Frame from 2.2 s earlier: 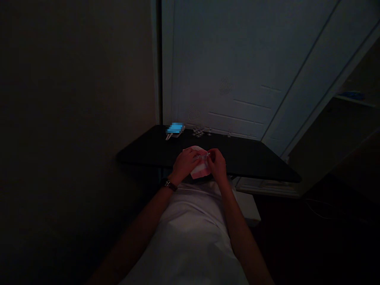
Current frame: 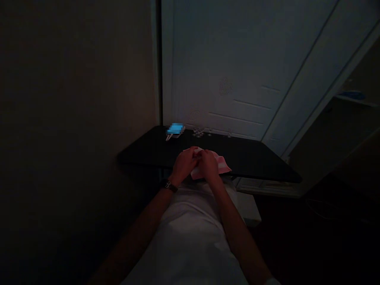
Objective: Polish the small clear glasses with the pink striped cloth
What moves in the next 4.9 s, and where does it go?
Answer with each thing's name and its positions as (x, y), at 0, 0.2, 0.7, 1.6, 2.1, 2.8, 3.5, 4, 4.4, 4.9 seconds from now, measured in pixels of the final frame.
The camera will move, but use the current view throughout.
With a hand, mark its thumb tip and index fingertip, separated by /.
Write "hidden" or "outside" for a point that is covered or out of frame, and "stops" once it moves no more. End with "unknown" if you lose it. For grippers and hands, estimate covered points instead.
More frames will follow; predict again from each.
left hand: (199, 159)/(200, 149) (198, 159)/(199, 149) (195, 157)/(198, 152) (197, 159)/(198, 152) (196, 155)/(194, 144) (196, 155)/(192, 143) (196, 157)/(197, 146) (198, 160)/(199, 149) stops
right hand: (203, 158)/(197, 157) (205, 158)/(201, 158) (202, 153)/(204, 150) (202, 157)/(203, 153) (200, 156)/(203, 157) (197, 157)/(201, 162) (200, 156)/(201, 156) stops

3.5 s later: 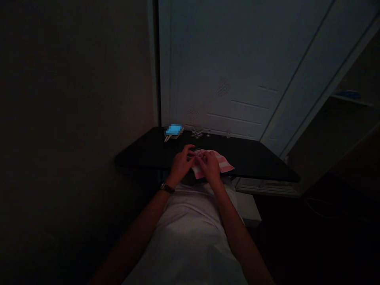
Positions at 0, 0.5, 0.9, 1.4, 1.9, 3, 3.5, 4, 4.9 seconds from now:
small clear glasses: (198, 155) (199, 154) (199, 154) (199, 155) (198, 158) (198, 157) (198, 157) (199, 157) (191, 150)
left hand: (195, 158)/(195, 147) (196, 160)/(198, 150) (197, 160)/(199, 150) (196, 159)/(196, 151) (194, 160)/(196, 158) (195, 160)/(197, 156) (195, 160)/(198, 157) (201, 159)/(202, 155) (191, 150)/(190, 148)

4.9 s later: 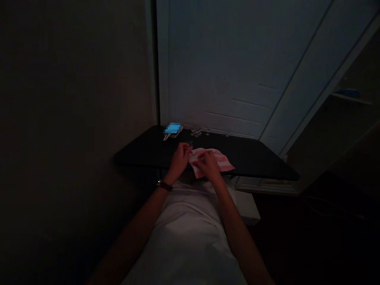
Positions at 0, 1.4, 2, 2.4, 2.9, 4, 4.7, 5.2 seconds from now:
small clear glasses: (191, 149) (197, 155) stops
left hand: (190, 149)/(190, 147) (195, 158)/(198, 153) (196, 158)/(198, 148) (196, 154)/(197, 151) (196, 154)/(197, 150) (198, 157)/(197, 147) (197, 157)/(197, 153) (197, 157)/(198, 153)
right hand: (196, 161)/(199, 158) (204, 152)/(205, 152) (206, 152)/(206, 153) (208, 151)/(207, 152) (209, 151)/(207, 152) (209, 151)/(208, 153) (206, 153)/(205, 153) (206, 152)/(204, 153)

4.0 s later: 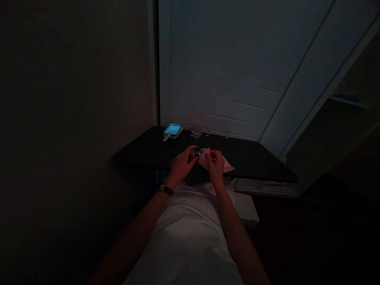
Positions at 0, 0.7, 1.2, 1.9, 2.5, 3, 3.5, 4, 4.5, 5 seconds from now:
left hand: (197, 158)/(197, 148) (197, 158)/(196, 155) (197, 159)/(198, 155) (197, 158)/(198, 154) (195, 154)/(194, 155) (196, 156)/(197, 156) (198, 159)/(198, 159) stops

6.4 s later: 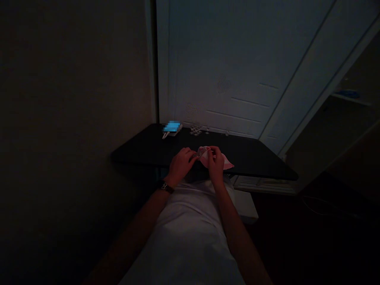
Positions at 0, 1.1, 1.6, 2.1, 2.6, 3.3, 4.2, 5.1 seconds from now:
pink and white striped cloth: (213, 158) (215, 159) (213, 158) (213, 158) (213, 158) (206, 161) stops
right hand: (211, 150)/(208, 149) (202, 152)/(202, 152) (208, 151)/(206, 150) (209, 151)/(207, 150) (212, 151)/(210, 150) (218, 153)/(213, 150) (210, 155)/(209, 155) (208, 155)/(206, 155)

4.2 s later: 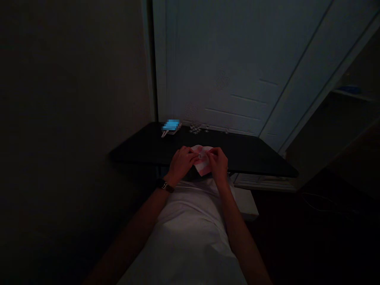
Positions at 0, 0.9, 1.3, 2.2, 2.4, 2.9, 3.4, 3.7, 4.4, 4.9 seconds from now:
left hand: (197, 159)/(199, 157) (197, 159)/(199, 157) (196, 157)/(199, 153) (193, 156)/(199, 151) (193, 156)/(198, 151) (193, 153)/(193, 150) (193, 153)/(193, 148) (194, 153)/(193, 152) stops

